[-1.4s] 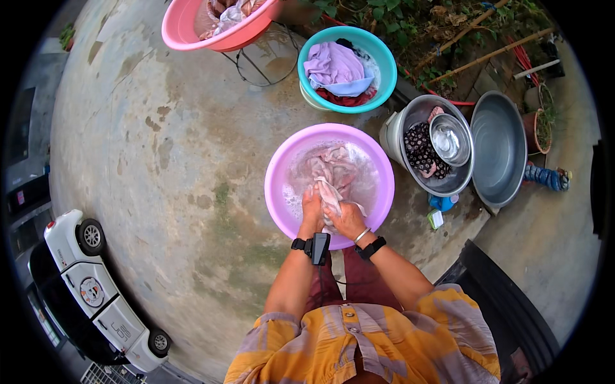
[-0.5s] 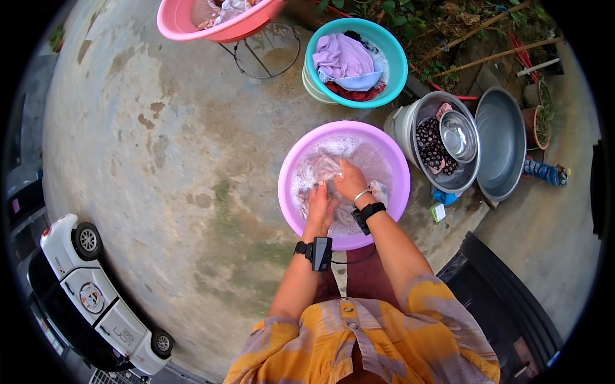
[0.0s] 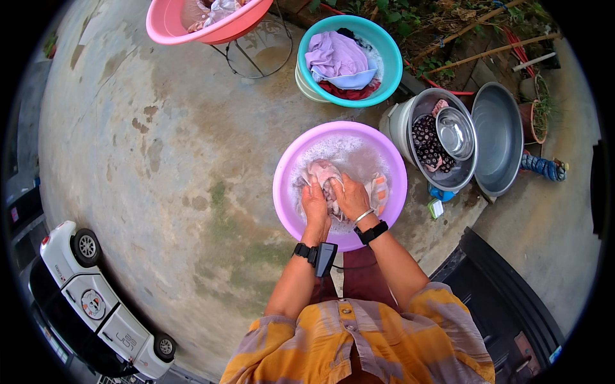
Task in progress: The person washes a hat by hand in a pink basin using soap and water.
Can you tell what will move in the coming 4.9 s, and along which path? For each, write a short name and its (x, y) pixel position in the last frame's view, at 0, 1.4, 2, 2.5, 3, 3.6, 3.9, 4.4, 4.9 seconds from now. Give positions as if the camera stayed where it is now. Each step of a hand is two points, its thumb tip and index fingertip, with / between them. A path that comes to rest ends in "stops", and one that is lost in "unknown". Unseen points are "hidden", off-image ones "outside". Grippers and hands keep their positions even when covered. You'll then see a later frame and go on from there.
left hand: (311, 181)/(318, 180) (323, 184)/(326, 185) (321, 197)/(312, 192) (310, 195)/(321, 192) (310, 209)/(306, 214) (300, 186)/(311, 182) (321, 193)/(330, 192) (340, 218)/(312, 204) (325, 197)/(335, 193)
right hand: (336, 179)/(343, 180) (350, 172)/(353, 180) (339, 179)/(341, 172) (318, 209)/(327, 208) (354, 189)/(361, 189) (317, 215)/(320, 204) (326, 192)/(333, 192) (353, 201)/(364, 173) (342, 224)/(358, 211)

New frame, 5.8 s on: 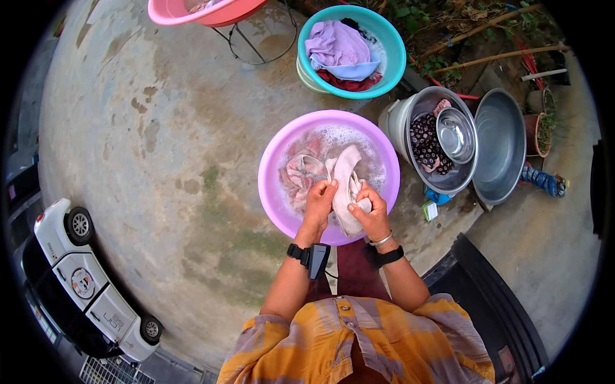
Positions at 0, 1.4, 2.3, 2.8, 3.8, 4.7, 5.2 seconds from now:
pale pink patterned cloth hat: (334, 182) (326, 180) (322, 178) (333, 194) (318, 172) (332, 176) (331, 182)
left hand: (334, 183)/(339, 185) (294, 199)/(288, 184) (317, 185)/(325, 188) (296, 224)/(289, 206) (319, 196)/(300, 186) (328, 197)/(326, 194) (310, 211)/(306, 201)
right hand: (351, 207)/(360, 204) (364, 174)/(372, 157) (325, 194)/(333, 191) (368, 202)/(379, 186) (340, 177)/(352, 149) (353, 179)/(358, 178) (358, 213)/(364, 202)

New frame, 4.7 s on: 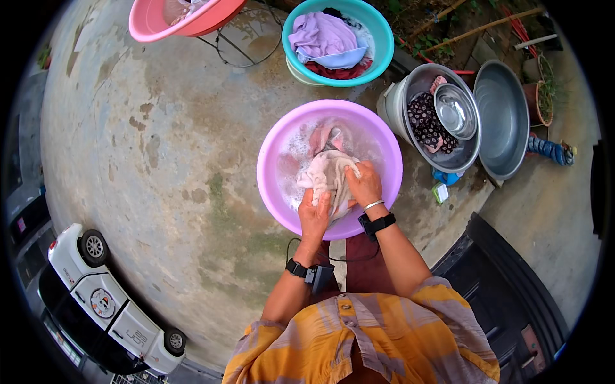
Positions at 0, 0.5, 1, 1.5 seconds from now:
left hand: (324, 191)/(322, 189) (305, 207)/(300, 197) (323, 199)/(320, 169) (320, 191)/(319, 177)
right hand: (348, 171)/(354, 170) (355, 205)/(359, 193) (334, 202)/(331, 168) (338, 199)/(341, 190)

